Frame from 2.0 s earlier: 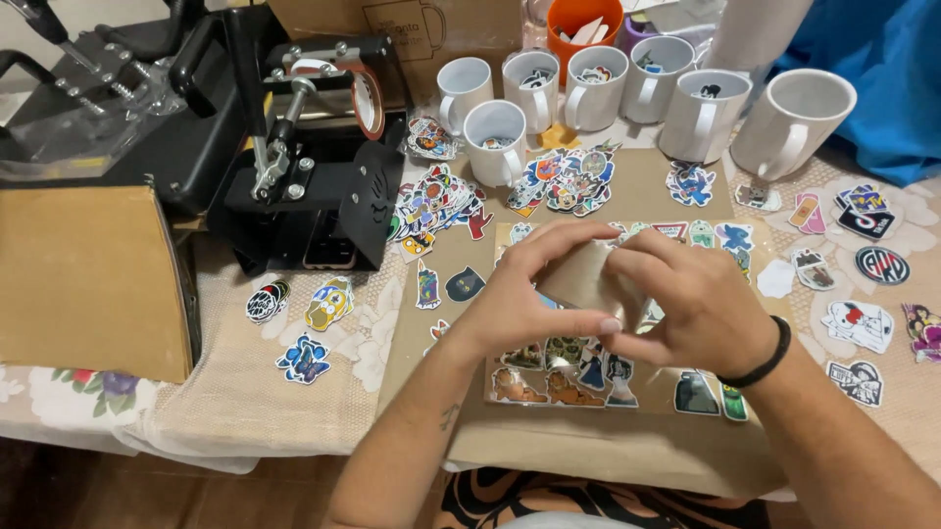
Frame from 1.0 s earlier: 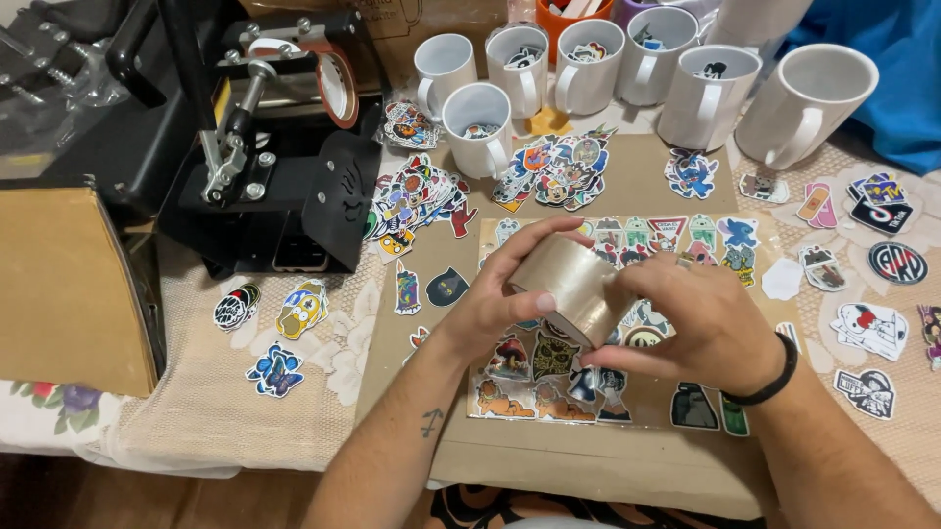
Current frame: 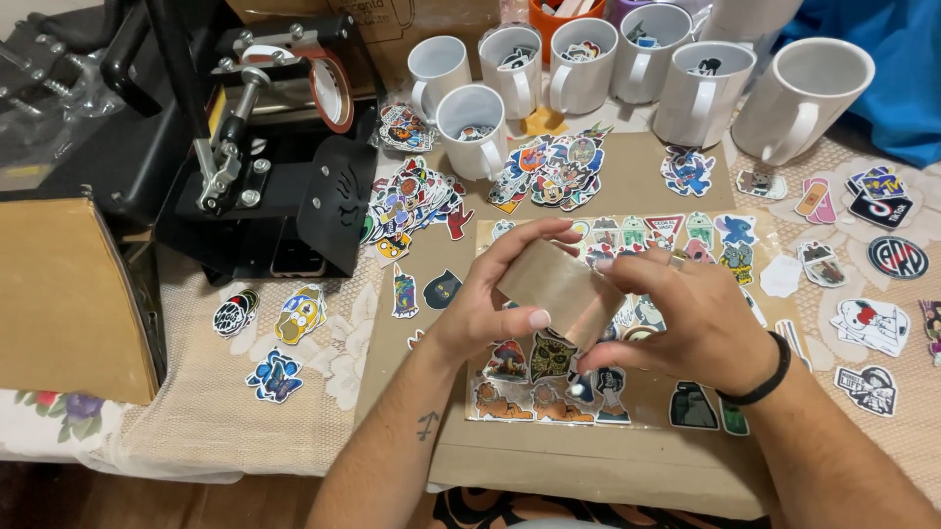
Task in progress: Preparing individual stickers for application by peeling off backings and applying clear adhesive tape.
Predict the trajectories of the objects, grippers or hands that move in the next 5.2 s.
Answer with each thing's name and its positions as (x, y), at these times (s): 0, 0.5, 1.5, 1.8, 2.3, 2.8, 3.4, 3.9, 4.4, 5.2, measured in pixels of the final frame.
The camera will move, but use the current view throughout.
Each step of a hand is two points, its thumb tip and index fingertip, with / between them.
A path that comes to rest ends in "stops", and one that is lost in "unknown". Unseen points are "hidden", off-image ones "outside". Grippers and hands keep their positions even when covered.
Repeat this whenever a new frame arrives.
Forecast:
roll of clear packing tape: (562, 292) (554, 294) (594, 265) (599, 263) (602, 259) (608, 256) (598, 266) (603, 263) (593, 264) (599, 292)
left hand: (542, 316)/(565, 225) (570, 334)/(571, 235) (552, 275)/(551, 237) (555, 272)/(558, 257) (561, 283)/(555, 272) (549, 272)/(560, 256) (541, 274)/(548, 276) (560, 272)/(562, 254) (542, 275)/(548, 277) (559, 233)/(559, 229)
right hand: (589, 372)/(619, 275) (625, 298)/(623, 288) (593, 314)/(605, 299) (577, 316)/(591, 295) (577, 312)/(587, 290) (579, 308)/(589, 283) (580, 315)/(588, 292) (589, 304)/(583, 286) (583, 300)/(594, 276) (606, 336)/(592, 250)

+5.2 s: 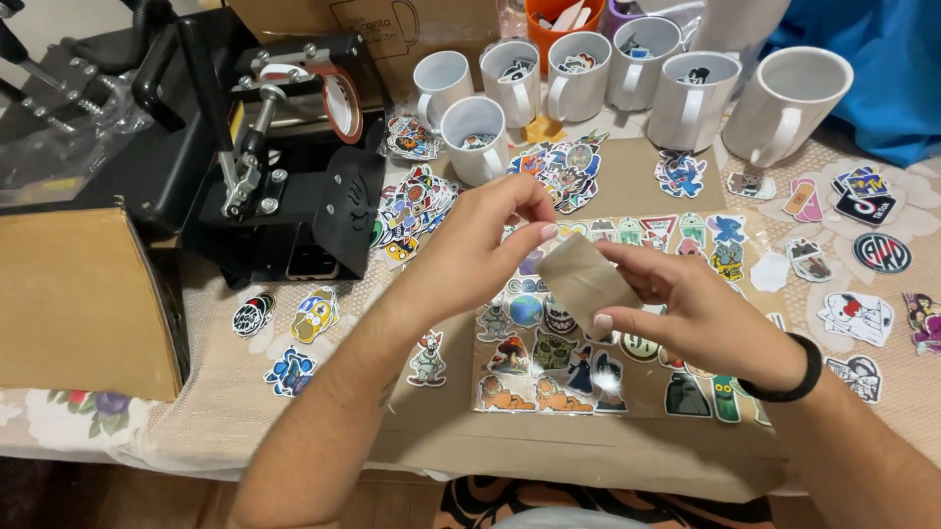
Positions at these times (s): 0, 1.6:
roll of clear packing tape: (587, 284) (552, 319)
left hand: (548, 229)/(548, 225) (553, 217)/(581, 227)
right hand: (595, 325)/(581, 246) outside

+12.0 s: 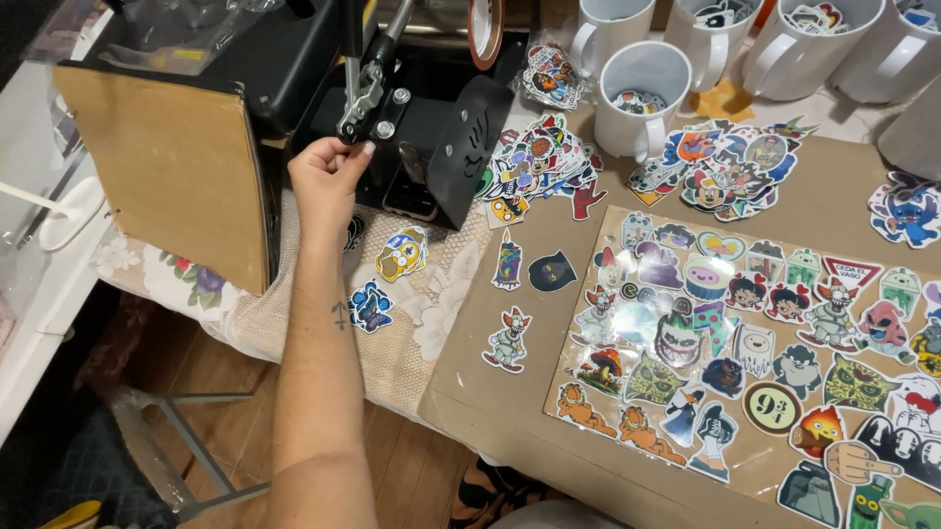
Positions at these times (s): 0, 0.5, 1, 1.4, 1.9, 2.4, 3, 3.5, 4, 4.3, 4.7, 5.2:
left hand: (370, 145)/(364, 145) (364, 147)/(349, 153) outside outside outside outside outside outside/(815, 504) (745, 478)/(740, 451) (720, 445)/(718, 434) (685, 455)/(687, 447) (699, 454)/(729, 425)

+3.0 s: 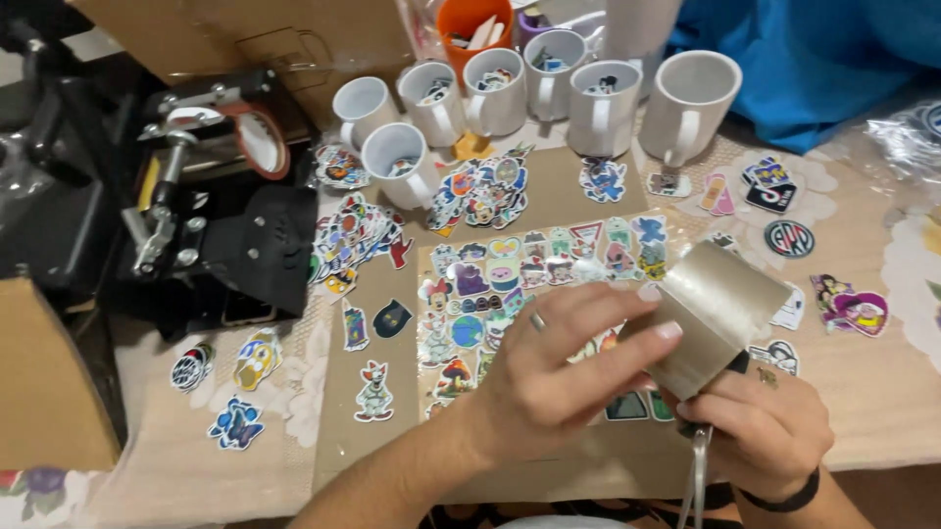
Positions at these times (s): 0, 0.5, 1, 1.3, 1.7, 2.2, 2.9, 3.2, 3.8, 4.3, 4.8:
roll of clear packing tape: (709, 319) (577, 352) (535, 350) (538, 346) (539, 343) (540, 344) (539, 338) (529, 341) (515, 337) (457, 380) (434, 417)
black-handled scissors: (700, 448) (634, 459) (582, 444) (576, 441) (575, 446) (566, 441) (585, 441) (588, 442) (629, 325) (610, 320) (608, 314)
left hand: (645, 373)/(666, 332) (546, 394)/(523, 363) (510, 376)/(484, 355) (484, 360)/(482, 354) (461, 377)/(467, 373) (463, 370)/(475, 342) (478, 376)/(486, 360) (482, 362)/(485, 363) (499, 339)/(506, 331) (475, 350)/(472, 345) (503, 407)/(466, 316)
right hand: (684, 397)/(685, 404) (614, 418)/(618, 421) (573, 425)/(574, 411) (578, 416)/(568, 408) (583, 419)/(570, 409) (578, 415)/(566, 408) (579, 413)/(581, 416) (572, 414)/(580, 417) (565, 364)/(612, 345) (544, 348)/(595, 340) (553, 334)/(589, 346)

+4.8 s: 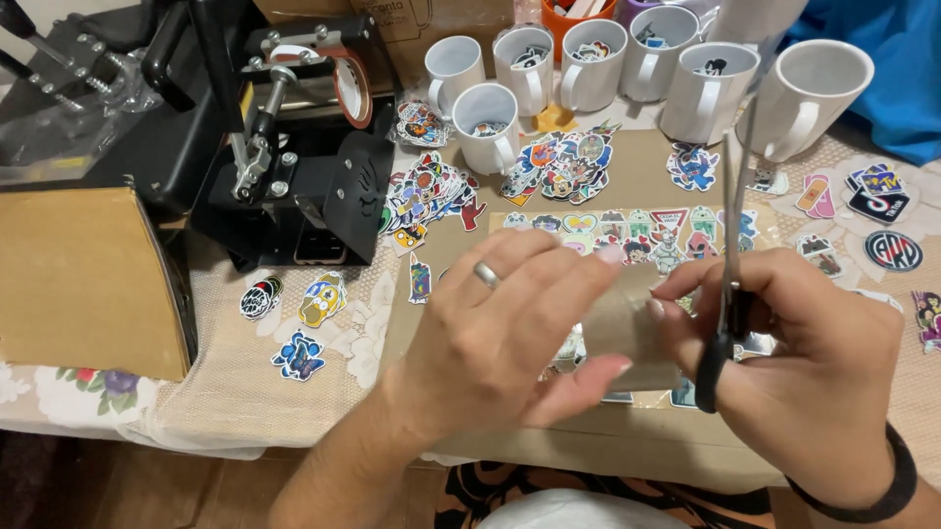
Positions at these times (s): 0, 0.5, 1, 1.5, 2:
roll of clear packing tape: (629, 331) (631, 347) (632, 353) (660, 309) (662, 266)
black-handled scissors: (729, 287) (674, 294) (686, 301) (772, 323) (689, 322)
left hand: (626, 357)/(607, 260) (606, 302)/(628, 296) (637, 301)/(629, 297) (647, 263)/(648, 258) (651, 206)/(658, 210)
right hand: (660, 302)/(702, 318) (668, 321)/(660, 311) (674, 319)/(667, 309) (678, 334)/(749, 336) (615, 318)/(682, 312)

